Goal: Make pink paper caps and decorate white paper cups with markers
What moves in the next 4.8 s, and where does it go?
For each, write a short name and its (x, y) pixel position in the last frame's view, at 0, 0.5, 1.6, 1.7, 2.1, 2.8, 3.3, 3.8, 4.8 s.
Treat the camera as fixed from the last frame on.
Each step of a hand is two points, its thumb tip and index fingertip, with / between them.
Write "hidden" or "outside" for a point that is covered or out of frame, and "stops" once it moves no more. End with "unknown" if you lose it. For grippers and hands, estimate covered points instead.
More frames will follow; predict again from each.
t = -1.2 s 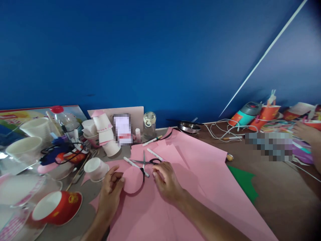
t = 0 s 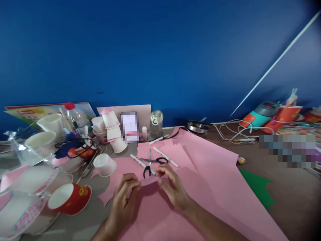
pink paper circle: (149, 183) (152, 185) (137, 175) (130, 174) (126, 176) (126, 177) (127, 170) (131, 171) (147, 189)
white and pink glue stick: (144, 133) (144, 133) (144, 133) (144, 133) (144, 133) (144, 133) (144, 133) (144, 133) (161, 160)
left hand: (136, 186)/(142, 187) (140, 191)/(146, 192) (136, 175)/(132, 183) (132, 171)/(129, 178) (132, 171)/(131, 178) (128, 172)/(127, 176) (127, 170)/(126, 175) (130, 170)/(126, 178) (143, 186)/(144, 188)
right hand: (159, 178)/(155, 173) (154, 181)/(154, 172) (160, 170)/(158, 170) (160, 171)/(158, 170) (159, 173)/(157, 172) (151, 168)/(148, 166) (159, 145)/(154, 144) (144, 134)/(145, 134) (162, 155)/(164, 150)

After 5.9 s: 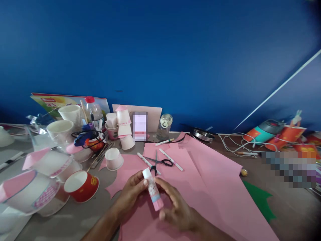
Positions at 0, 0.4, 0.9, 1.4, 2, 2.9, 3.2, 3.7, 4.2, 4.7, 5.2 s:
pink paper circle: (157, 191) (157, 190) (159, 191) (161, 195) (161, 196) (159, 193) stops
white and pink glue stick: (153, 189) (169, 188) (181, 164) (179, 166) (179, 168) (175, 174) (175, 178) (171, 187) (170, 188) (171, 183) (169, 186)
left hand: (150, 180)/(152, 180) (151, 179)/(152, 183) (156, 195)/(163, 198) (157, 200)/(161, 204) (156, 201)/(160, 201) (150, 199)/(160, 192) (143, 198)/(157, 187) (149, 196)/(158, 185) (145, 196)/(158, 185) (148, 194)/(157, 185) (149, 194)/(157, 185)
right hand: (157, 216)/(153, 179) (164, 196)/(165, 181) (183, 164)/(180, 158) (181, 167)/(177, 161) (180, 170)/(175, 163) (179, 173)/(170, 171) (179, 177)/(172, 175) (174, 187)/(166, 185) (171, 187)/(165, 186) (171, 186)/(167, 183) (169, 189)/(165, 185)

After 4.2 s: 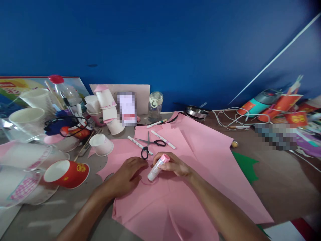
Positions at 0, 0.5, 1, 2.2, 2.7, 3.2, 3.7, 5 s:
white and pink glue stick: (158, 167) (160, 163) (158, 165) (160, 166) (161, 167) (161, 165) (161, 166) (162, 162)
left hand: (137, 176)/(149, 165) (140, 174)/(149, 165) (141, 174)/(149, 165) (144, 177)/(151, 167) stops
right hand: (160, 166)/(155, 166) (160, 165)/(156, 162) (158, 168)/(155, 165) (163, 173)/(157, 167) (165, 175)/(157, 169) (165, 172)/(157, 166) (165, 173)/(157, 166) (167, 166)/(160, 160)

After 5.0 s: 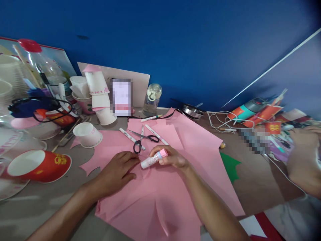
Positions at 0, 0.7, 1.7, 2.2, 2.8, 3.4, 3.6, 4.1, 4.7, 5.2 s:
white and pink glue stick: (154, 159) (153, 160) (153, 161) (156, 158) (167, 149) (154, 170) (157, 155) (153, 169) (156, 159) (157, 160)
left hand: (135, 172)/(141, 161) (135, 173)/(142, 162) (135, 173)/(141, 163) (135, 173)/(142, 162) (135, 173)/(142, 162) (134, 172)/(141, 162) (135, 173)/(142, 162) (135, 173)/(142, 162) (134, 176)/(144, 160) (133, 169)/(142, 149)
right hand: (159, 164)/(151, 156) (158, 165)/(151, 158) (157, 168)/(150, 161) (160, 164)/(152, 158) (173, 151)/(165, 147) (160, 174)/(151, 168) (161, 161)/(154, 154) (159, 173)/(150, 168) (159, 165)/(152, 159) (162, 165)/(154, 158)

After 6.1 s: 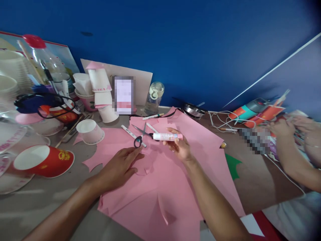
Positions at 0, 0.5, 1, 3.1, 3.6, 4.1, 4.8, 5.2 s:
pink paper circle: (143, 165) (143, 164) (141, 165) hidden hidden (140, 159) (136, 161) (136, 163)
white and pink glue stick: (168, 137) (163, 134) (161, 134) (138, 105) stops
right hand: (174, 138)/(165, 132) (173, 135)/(162, 130) (160, 139)/(162, 132) (142, 121)/(140, 114) (151, 142)/(147, 140) (151, 149)/(144, 147) (150, 152)/(144, 154) (147, 154)/(142, 153)

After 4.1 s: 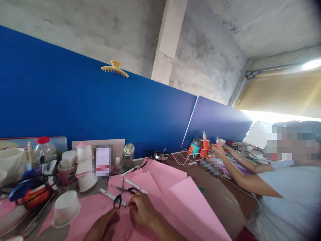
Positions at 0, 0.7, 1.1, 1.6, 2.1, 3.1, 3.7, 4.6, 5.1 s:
pink paper circle: (123, 226) (119, 229) (119, 231) (121, 221) (121, 209) (121, 210) (120, 213) (118, 213) (121, 213)
left hand: (111, 223)/(118, 208) (110, 226)/(113, 218) (107, 229)/(112, 225) (113, 214)/(113, 207) (117, 213)/(109, 225) (121, 213)/(117, 223) (118, 217)/(115, 226) (120, 215)/(118, 223) (121, 218)/(120, 225)
right hand: (133, 205)/(127, 206) (133, 209)/(127, 214) (130, 212)/(125, 214) (130, 207)/(129, 212) (131, 200)/(131, 203) (128, 207)/(134, 212) (124, 211)/(123, 214) unknown

